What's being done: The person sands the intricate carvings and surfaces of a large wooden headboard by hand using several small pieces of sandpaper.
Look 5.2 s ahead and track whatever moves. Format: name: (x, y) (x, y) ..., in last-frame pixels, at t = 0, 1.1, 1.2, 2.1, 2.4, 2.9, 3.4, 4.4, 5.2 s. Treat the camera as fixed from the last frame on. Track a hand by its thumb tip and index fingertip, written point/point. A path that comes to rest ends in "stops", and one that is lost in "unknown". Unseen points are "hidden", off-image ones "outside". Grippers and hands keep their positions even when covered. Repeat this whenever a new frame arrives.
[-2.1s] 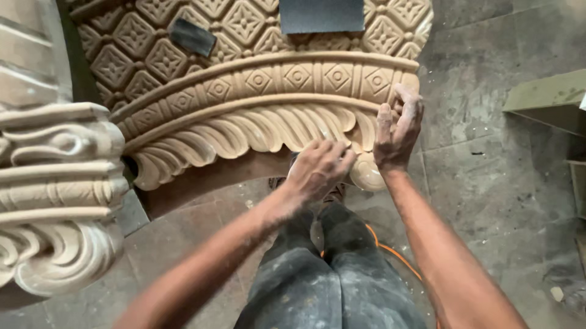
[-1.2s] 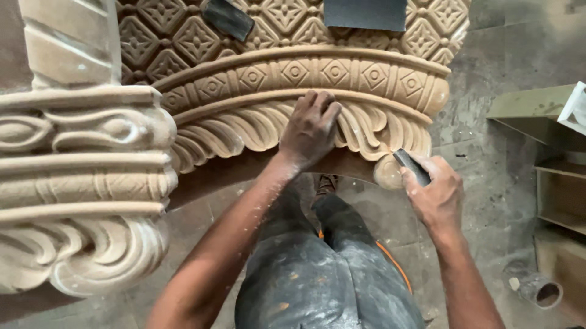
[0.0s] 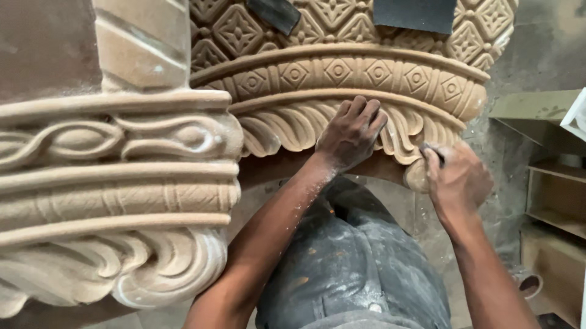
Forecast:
small folded dark gray sandpaper: (433, 154) (427, 165) (430, 152) (424, 152) (428, 145) (440, 182) (437, 154) (417, 201) (422, 197)
left hand: (370, 127)/(378, 119) (372, 132)/(380, 120) (373, 131)/(378, 122) (375, 129)/(382, 118) (374, 124)/(380, 114) (376, 123)/(382, 111) (375, 145)/(391, 124) (387, 197)/(401, 178) (400, 194)/(411, 174)
right hand: (425, 151)/(432, 149) (423, 169)/(432, 158) (422, 153)/(435, 149) (440, 157)/(419, 144) (439, 147)/(424, 141) (423, 187)/(447, 166) (423, 150)/(435, 147) (412, 207)/(449, 197) (420, 215)/(427, 189)

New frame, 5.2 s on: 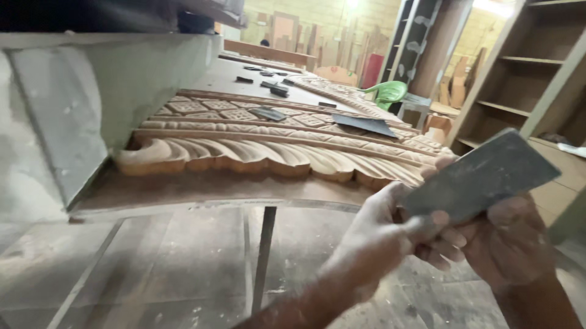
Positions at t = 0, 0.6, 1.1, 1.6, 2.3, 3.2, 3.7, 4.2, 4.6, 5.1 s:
small folded dark gray sandpaper: (478, 183) (450, 172) (446, 173) (458, 177) (495, 192) (484, 191) (468, 199) (504, 147) (477, 181) (475, 202)
left hand: (446, 210)/(443, 197) (433, 172)/(436, 146) (460, 195)/(440, 176) (442, 146)/(448, 148) (476, 203)/(462, 171) (414, 173)/(415, 137) (419, 169)/(413, 149) (420, 167)/(412, 142) (423, 167)/(413, 142) (419, 160)/(411, 139)
right hand: (498, 189)/(464, 151) (489, 150)/(477, 146) (454, 180)/(465, 152) (451, 190)/(466, 167) (488, 175)/(479, 170) (477, 201)/(455, 182) (470, 203)/(451, 195) (475, 181)/(462, 152) (455, 198)/(462, 162) (439, 212)/(421, 193)

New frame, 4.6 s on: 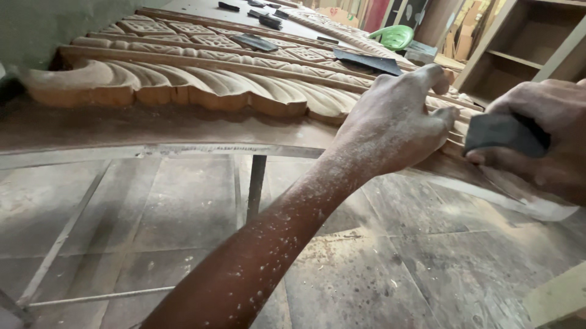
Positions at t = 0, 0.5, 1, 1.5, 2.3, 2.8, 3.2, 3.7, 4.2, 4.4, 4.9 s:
small folded dark gray sandpaper: (504, 135) (501, 158) (497, 141) (478, 132) (501, 100) (501, 124) (489, 133) (543, 43) outside (470, 33) (381, 68)
left hand: (452, 113)/(441, 83) (449, 104)/(439, 79) (443, 100)/(431, 63) (454, 100)/(437, 64) (452, 94)/(434, 60) (454, 92)/(437, 56) (447, 93)/(432, 61) (532, 108)/(492, 41) (405, 23)/outside (442, 94)/(481, 59) (465, 111)/(497, 93)
right hand: (475, 153)/(489, 112) (457, 168)/(437, 147) (456, 161)/(466, 152) (444, 157)/(451, 144) (469, 142)/(473, 128) (469, 161)/(468, 148) (486, 152)/(484, 146) (492, 87)/(484, 59) (476, 17)/outside (409, 94)/(407, 73) (403, 121)/(401, 62)

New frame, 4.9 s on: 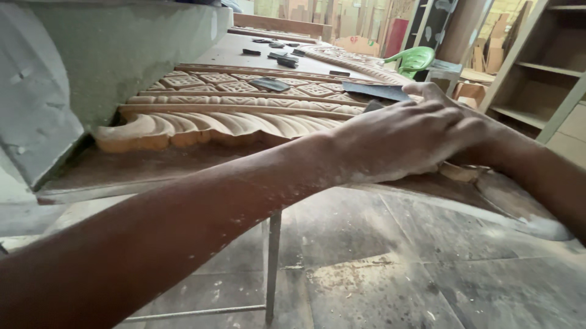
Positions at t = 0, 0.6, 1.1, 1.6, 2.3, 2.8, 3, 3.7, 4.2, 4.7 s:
small folded dark gray sandpaper: (374, 107) (365, 112) (356, 130) (333, 108) (336, 127) (322, 136) (326, 135) (312, 102) (401, 161) (380, 151)
left hand: (458, 140)/(485, 122) (445, 131)/(457, 116) (429, 145)/(430, 128) (397, 132)/(401, 129) (405, 141)/(411, 133) (399, 141)/(395, 138) (399, 141)/(398, 139) (383, 136)/(383, 130) (400, 174)/(424, 169) (385, 131)/(397, 123)
right hand: (406, 151)/(398, 97) (413, 143)/(412, 100) (417, 141)/(415, 104) (416, 139)/(426, 104) (410, 142)/(416, 105) (409, 137)/(415, 102) (411, 138)/(414, 101) (416, 134)/(422, 102) (411, 138)/(417, 104) (406, 138)/(403, 99)

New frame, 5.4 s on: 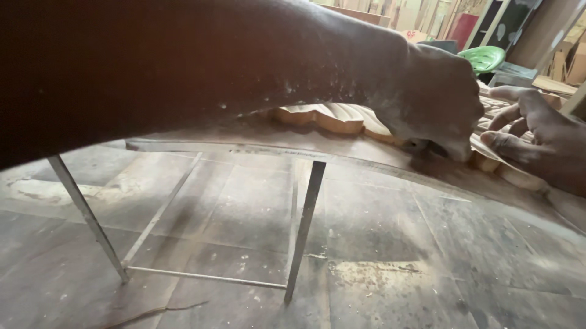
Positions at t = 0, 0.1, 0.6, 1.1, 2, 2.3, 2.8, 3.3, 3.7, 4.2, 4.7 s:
small folded dark gray sandpaper: (423, 146) (424, 141) (379, 123) (339, 107) (346, 102) (349, 100) (331, 103) (313, 99) (298, 95) (311, 98) (313, 103)
left hand: (437, 98)/(441, 97) (434, 99)/(438, 100) (417, 95)/(417, 104) (405, 108)/(412, 103) (382, 108)/(388, 93) (421, 120)/(438, 107) (398, 109)/(414, 93) (334, 104)/(321, 92) (366, 109)/(386, 81) (380, 102)/(391, 85) (394, 117)/(406, 102)
right hand: (479, 139)/(498, 98) (486, 134)/(502, 92) (483, 127)/(500, 87) (481, 122)/(499, 83) (452, 93)/(455, 44) (422, 102)/(411, 66) (417, 114)/(417, 90) (417, 116)/(424, 83) (424, 123)/(433, 104) (419, 111)/(427, 82) (424, 116)/(424, 84)

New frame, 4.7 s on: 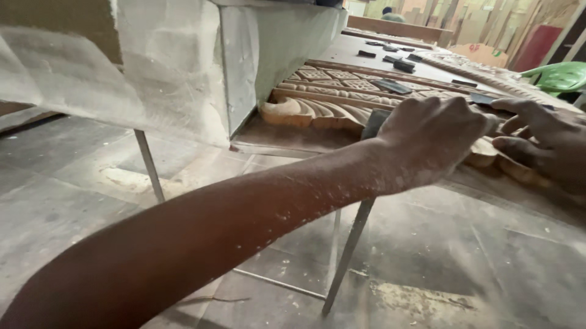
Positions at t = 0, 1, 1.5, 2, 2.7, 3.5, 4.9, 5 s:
small folded dark gray sandpaper: (375, 124) (320, 109) (444, 119) (429, 113) (421, 92) (392, 114) (363, 107) (318, 101)
left hand: (464, 143)/(479, 128) (393, 131)/(398, 112) (448, 61)/(424, 62) (338, 113)/(343, 94) (367, 106)/(359, 79) (377, 133)/(380, 112) (356, 125)/(354, 102) (310, 116)/(302, 107)
right hand: (495, 142)/(497, 109) (483, 141)/(480, 111) (429, 95)/(437, 76) (418, 126)/(427, 95) (403, 76)/(421, 81) (411, 121)/(408, 101) (374, 100)/(365, 90) (386, 90)/(380, 82)

